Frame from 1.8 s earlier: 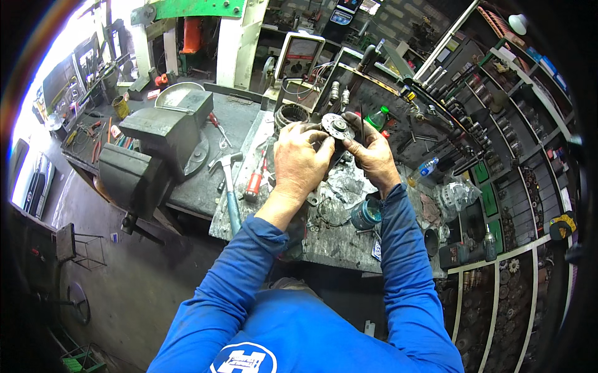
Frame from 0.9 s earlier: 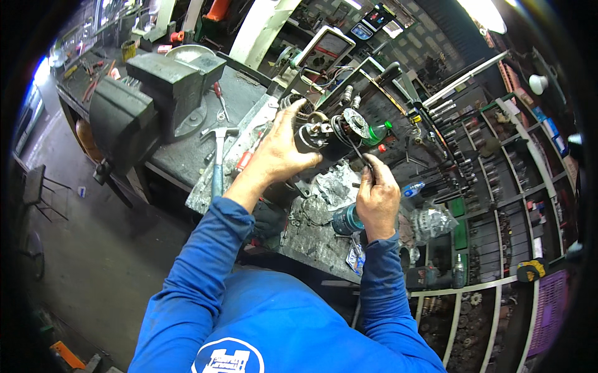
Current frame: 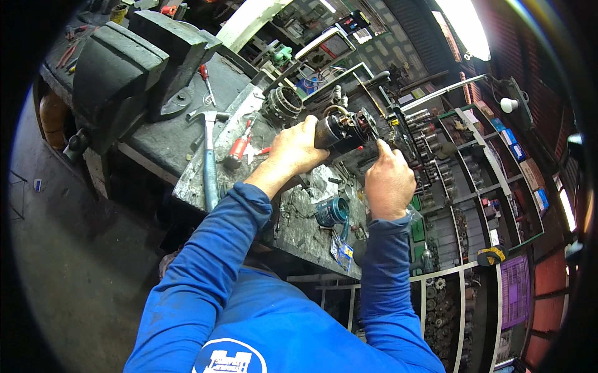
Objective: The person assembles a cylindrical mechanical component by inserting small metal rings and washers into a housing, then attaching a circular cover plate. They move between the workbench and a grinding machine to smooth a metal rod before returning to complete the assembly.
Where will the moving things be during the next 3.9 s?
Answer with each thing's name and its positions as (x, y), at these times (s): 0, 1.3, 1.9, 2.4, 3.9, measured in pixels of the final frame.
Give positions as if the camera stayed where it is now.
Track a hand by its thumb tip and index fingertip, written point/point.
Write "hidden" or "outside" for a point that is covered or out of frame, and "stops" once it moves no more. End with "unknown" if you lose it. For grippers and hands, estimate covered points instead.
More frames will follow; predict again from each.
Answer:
black cylindrical starter motor: (340, 135) (311, 139) (331, 137) (323, 137) (310, 124)
left hand: (323, 153)/(311, 127) (295, 100)/(287, 102) (347, 119)/(352, 97) (312, 124)/(292, 104) (304, 160)/(287, 127)
right hand: (380, 156)/(381, 146) (335, 143)/(326, 138) (351, 132)/(344, 123) (351, 130)/(336, 129) (343, 110)/(330, 110)

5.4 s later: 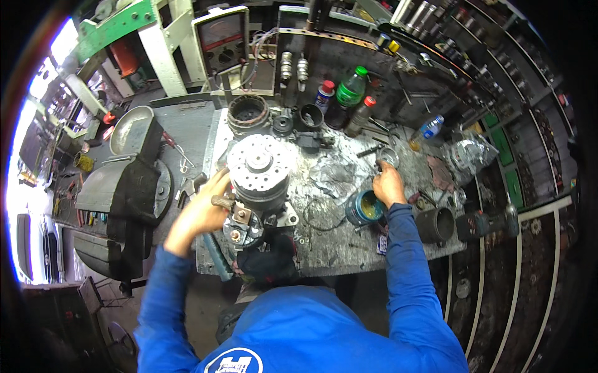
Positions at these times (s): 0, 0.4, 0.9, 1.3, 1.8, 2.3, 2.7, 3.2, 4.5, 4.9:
black cylindrical starter motor: (260, 186) (246, 196) (243, 204) (259, 191) (262, 191) (259, 191) (262, 202) stops
round silver end cover: (387, 157) (387, 157) (387, 157) (387, 157) (387, 157) (387, 157) (384, 158) (362, 151) (265, 174) (155, 162)
left hand: (232, 209)/(237, 177) (270, 251)/(235, 231) (222, 240)/(215, 216) (261, 214)/(223, 168) (270, 215)/(241, 158) (260, 221)/(220, 162) (219, 263)/(186, 246) (281, 265)/(267, 246) (227, 201)/(292, 133) (118, 172)/(145, 123)
right hand: (378, 175)/(378, 162) (318, 159)/(313, 141) (330, 199)/(326, 167) (272, 202)/(258, 144) (276, 207)/(261, 147) (273, 217)/(265, 142) (386, 167)/(383, 145) (388, 150)/(368, 132) (317, 216)/(323, 188) (316, 212)/(317, 192)

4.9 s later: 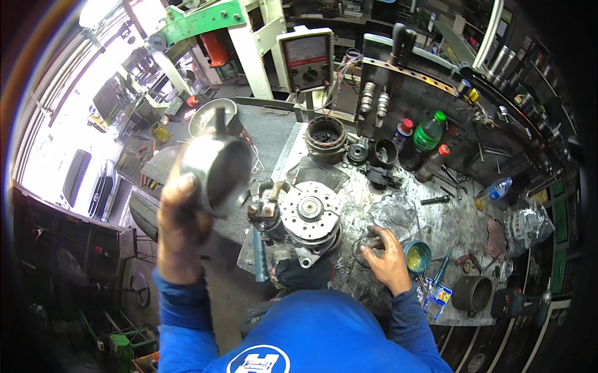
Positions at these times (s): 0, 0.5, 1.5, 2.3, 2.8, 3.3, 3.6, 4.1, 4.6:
black cylindrical starter motor: (308, 224) (308, 224) (308, 224) (308, 224) (308, 224) (308, 224) (304, 220) (305, 220) (302, 197)
round silver end cover: (219, 173) (209, 217) (200, 204) (256, 210) (332, 251) (361, 223) (322, 222) stops
left hand: (183, 176)/(219, 131) (156, 208)/(227, 172) (181, 223)/(227, 159) (281, 241)/(254, 165) (319, 280)/(325, 199) (268, 269)/(247, 188) (275, 264)/(248, 183) (271, 259)/(259, 178) (271, 267)/(283, 187)
right hand: (363, 248)/(370, 229) (358, 248)/(363, 231) (359, 259)/(367, 244) (354, 259)/(365, 242) (305, 298)/(349, 203) (322, 279)/(390, 173) (298, 277)/(337, 171) (290, 270)/(326, 185) (283, 279)/(357, 170)

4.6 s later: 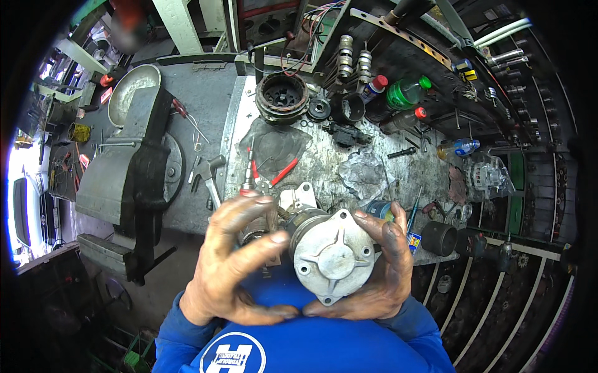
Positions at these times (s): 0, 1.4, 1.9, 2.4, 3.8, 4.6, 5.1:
black cylindrical starter motor: (306, 228) (331, 217) (332, 220) (314, 276) (311, 258) (298, 254) (305, 251)
round silver end cover: (334, 258) (313, 258) (317, 258) (324, 246) (319, 231) (310, 229) (320, 224)
left hand: (292, 308)/(289, 233) (310, 287)/(335, 236) (310, 279)/(313, 197) (299, 267)/(327, 176) (299, 262)/(326, 175) (301, 262)/(314, 180) (297, 256)/(319, 174)
right hand: (306, 311)/(390, 217) (342, 219)/(347, 193) (354, 205)/(362, 183) (382, 208)/(394, 180) (340, 242)/(353, 209) (441, 302)/(370, 308) (379, 244)/(372, 251)

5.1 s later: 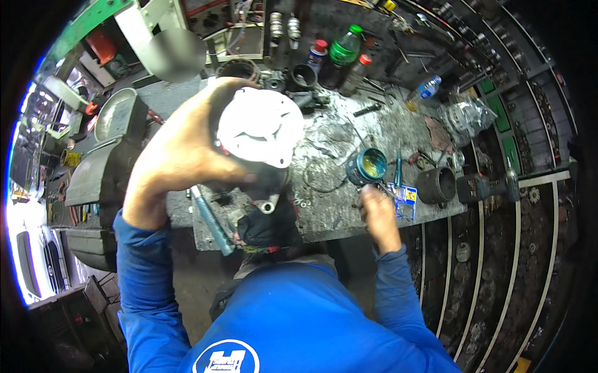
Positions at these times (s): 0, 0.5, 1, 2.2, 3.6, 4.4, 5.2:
black cylindrical starter motor: (262, 175) (262, 158) stops
round silver end cover: (261, 128) (235, 123) stops
long metal through bolt: (310, 170) (316, 180) (358, 171) (295, 236) (276, 234) (277, 250) (274, 248)
long metal through bolt: hidden hidden (287, 195) (287, 239) (273, 237) (269, 253) (266, 250)
left hand: (247, 172)/(250, 86) (278, 247)/(265, 242) (295, 222)/(278, 226) (265, 255)/(270, 253) (232, 220)/(242, 218) (303, 213)/(294, 206) (298, 210)/(293, 206)
right hand: (363, 188)/(360, 202) (310, 209)/(318, 209) (351, 185)/(352, 195) (328, 193)/(323, 188) (330, 199)/(328, 194) (325, 198)/(324, 192) (311, 199)/(311, 192)

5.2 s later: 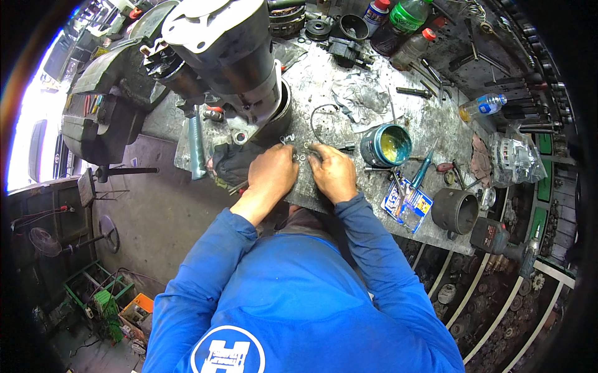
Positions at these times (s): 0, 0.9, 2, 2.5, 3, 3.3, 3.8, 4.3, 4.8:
long metal through bolt: (238, 188) (247, 188) (146, 243) (120, 254) (74, 228) (57, 188) (46, 142) (57, 104) (71, 59)
long metal through bolt: (239, 191) (248, 191) (148, 245) (120, 256) (74, 229) (57, 189) (47, 145) (53, 113) (64, 70)
small metal washers: (305, 155) (306, 149) (214, 213) (126, 231) (70, 188) hidden hidden hidden hidden
left hand: (291, 162)/(288, 156) (298, 162)/(295, 155) (141, 217)/(148, 215) (105, 257)/(105, 252) (67, 236)/(66, 233) (51, 192)/(51, 190) (43, 145)/(42, 143) (54, 106)/(56, 107) (67, 62)/(68, 61)
right hand: (311, 157)/(315, 150) (310, 150)/(309, 142) (222, 187)/(198, 195) (125, 220)/(125, 227) (70, 187)/(70, 188) (60, 161)/(60, 164) (44, 138)/(49, 137) (58, 99)/(61, 99) (76, 54)/(75, 57)

